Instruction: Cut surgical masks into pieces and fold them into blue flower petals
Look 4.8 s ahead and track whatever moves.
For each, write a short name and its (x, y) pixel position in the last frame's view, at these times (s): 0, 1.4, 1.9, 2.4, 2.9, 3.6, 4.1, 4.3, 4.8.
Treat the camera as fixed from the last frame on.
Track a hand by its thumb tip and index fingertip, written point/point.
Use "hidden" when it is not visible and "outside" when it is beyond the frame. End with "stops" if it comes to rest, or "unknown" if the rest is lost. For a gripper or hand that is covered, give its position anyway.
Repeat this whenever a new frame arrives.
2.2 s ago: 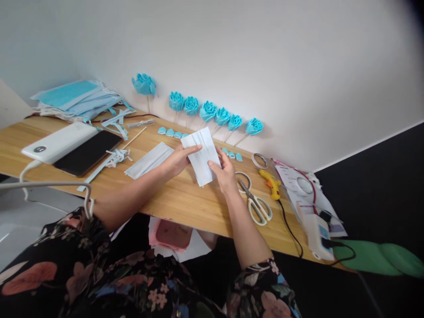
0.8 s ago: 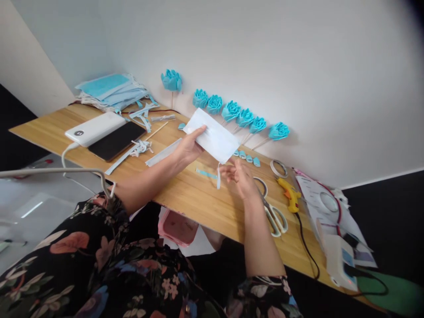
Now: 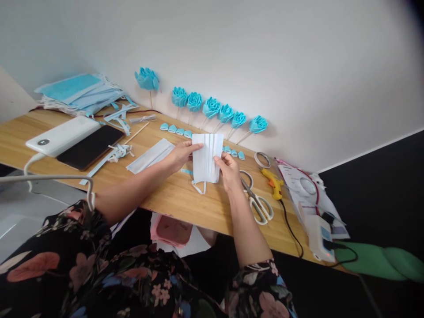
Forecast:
white and blue surgical mask with dangling ear loop: (207, 157) (282, 174) (215, 165) (206, 150) (200, 149) (193, 132) (193, 138) (202, 153) (204, 149)
left hand: (205, 144)/(205, 147) (199, 154)/(201, 158) (176, 155)/(180, 154) (210, 145)/(207, 145) (201, 144)/(200, 145) (197, 133)/(197, 132) (198, 137)/(199, 135) (206, 153)/(204, 152) (199, 140)/(198, 148)
right hand: (214, 157)/(215, 156) (275, 167)/(261, 170) (214, 165)/(212, 165) (209, 149)/(209, 147) (213, 151)/(212, 156) (202, 158)/(202, 150) (213, 151)/(205, 150) (212, 152)/(210, 154) (214, 151)/(213, 150)

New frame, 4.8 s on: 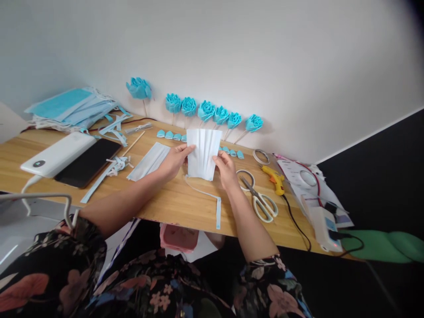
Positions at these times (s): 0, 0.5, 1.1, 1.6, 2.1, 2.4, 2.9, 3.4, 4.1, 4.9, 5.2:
white and blue surgical mask with dangling ear loop: (203, 154) (205, 156) (202, 160) (201, 163) (200, 166) (195, 152) (195, 146) (188, 140) (197, 146) (197, 154) (204, 155)
left hand: (196, 145)/(196, 153) (194, 143)/(192, 152) (193, 142)/(195, 148) (197, 143)/(200, 145) (203, 155)/(202, 153) (196, 144)/(194, 142) (199, 148)/(200, 144) (193, 141)/(195, 138) (202, 149)/(202, 143) (199, 152)/(199, 148) (199, 149)/(198, 158)
right hand: (212, 155)/(211, 153) (217, 153)/(216, 158) (215, 153)/(215, 161) (211, 155)/(211, 163) (204, 160)/(202, 164) (196, 167)/(199, 169) (202, 162)/(203, 161) (203, 161)/(201, 159) (209, 157)/(207, 153) (221, 149)/(206, 151) (215, 153)/(216, 159)

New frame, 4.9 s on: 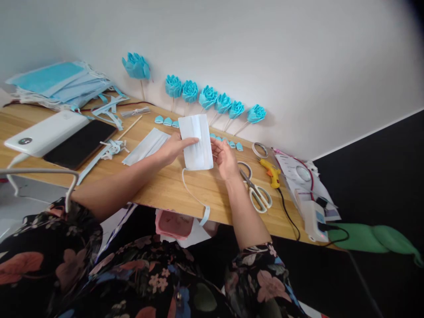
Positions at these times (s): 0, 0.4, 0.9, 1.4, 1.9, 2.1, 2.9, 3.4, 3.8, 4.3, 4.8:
white and blue surgical mask with dangling ear loop: (196, 142) (204, 144) (204, 142) (203, 141) (202, 145) (203, 146) (201, 151) (197, 157) (195, 140) (196, 138) (198, 137)
left hand: (199, 139)/(199, 136) (199, 136)/(197, 146) (195, 132)/(192, 141) (192, 126)/(190, 142) (199, 138)/(195, 140) (199, 138)/(195, 140) (195, 125)/(199, 132) (197, 138)/(196, 138) (188, 122)/(182, 128) (186, 117)/(179, 126) (187, 117)/(179, 126)
right hand: (222, 138)/(206, 140) (215, 142)/(216, 149) (219, 140)/(220, 147) (220, 140)/(220, 148) (217, 142)/(216, 143) (218, 141)/(217, 143) (204, 150)/(204, 151) (198, 157)/(202, 160) (209, 147)/(209, 148) (212, 146)/(209, 144) (211, 145)/(210, 145)

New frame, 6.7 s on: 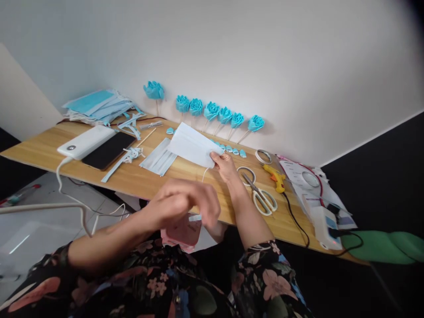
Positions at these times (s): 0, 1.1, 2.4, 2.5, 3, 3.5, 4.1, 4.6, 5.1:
white and blue surgical mask with dangling ear loop: (195, 146) (197, 136) (205, 152) (195, 140) (186, 129) (196, 137) (191, 131) (193, 118) (197, 127)
white-handled scissors: (258, 193) (258, 193) (258, 193) (258, 193) (258, 193) (258, 193) (256, 190) (278, 198) (221, 171)
left hand: (192, 198)/(202, 218) (200, 131)/(198, 129) (209, 154)/(206, 152) (203, 142)/(202, 140) (192, 127)/(196, 127) (207, 149)/(204, 147) (204, 141)/(199, 144) (210, 124)/(205, 133) (212, 132)/(209, 136)
right hand: (210, 152)/(209, 154) (220, 146)/(211, 146) (224, 145)/(218, 148) (227, 143)/(220, 144) (193, 156)/(195, 156) (207, 158)/(209, 162) (259, 196)/(260, 190) (266, 198)/(273, 187) (221, 173)/(211, 168)

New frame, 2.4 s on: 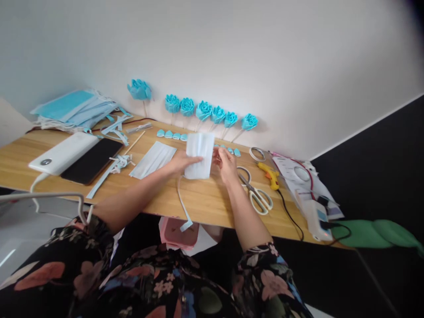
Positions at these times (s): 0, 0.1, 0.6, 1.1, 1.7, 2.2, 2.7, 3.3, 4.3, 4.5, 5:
white and blue surgical mask with dangling ear loop: (199, 155) (189, 143) (179, 133) (190, 141) (184, 135) (185, 123) (191, 132) (198, 144) (197, 142) stops
white-handled scissors: (254, 193) (254, 193) (254, 193) (254, 193) (253, 190) (275, 199) (218, 179) (215, 171) (219, 177) stops
left hand: (204, 158)/(201, 155) (197, 146)/(195, 143) (185, 131)/(188, 131) (202, 154)/(199, 151) (198, 145)/(193, 149) (204, 128)/(199, 139) (206, 137)/(204, 141) (210, 143)/(216, 149) (212, 149)/(209, 152) (213, 150)/(209, 155) (213, 152)/(208, 157)
right hand: (219, 148)/(213, 151) (222, 145)/(215, 146) (188, 162)/(190, 161) (203, 163)/(205, 166) (255, 196)/(256, 189) (264, 200)/(269, 187) (218, 181)/(208, 174) (211, 168)/(207, 165) (208, 176)/(211, 173) stops

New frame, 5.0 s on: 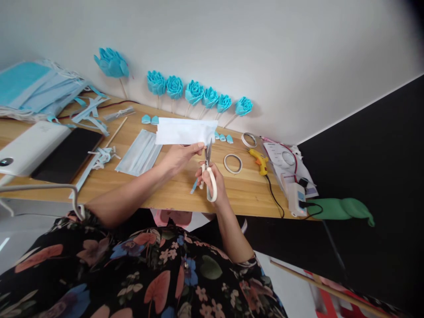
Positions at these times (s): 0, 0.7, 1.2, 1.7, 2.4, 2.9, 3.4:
white-handled scissors: (208, 171) (213, 170) (213, 169) (213, 170) stops
left hand: (205, 144)/(199, 150) (205, 147)/(197, 152) (206, 147)/(197, 152) (206, 147)/(199, 153) (199, 136)/(196, 131) (202, 145)/(195, 151) (203, 145)/(196, 150)

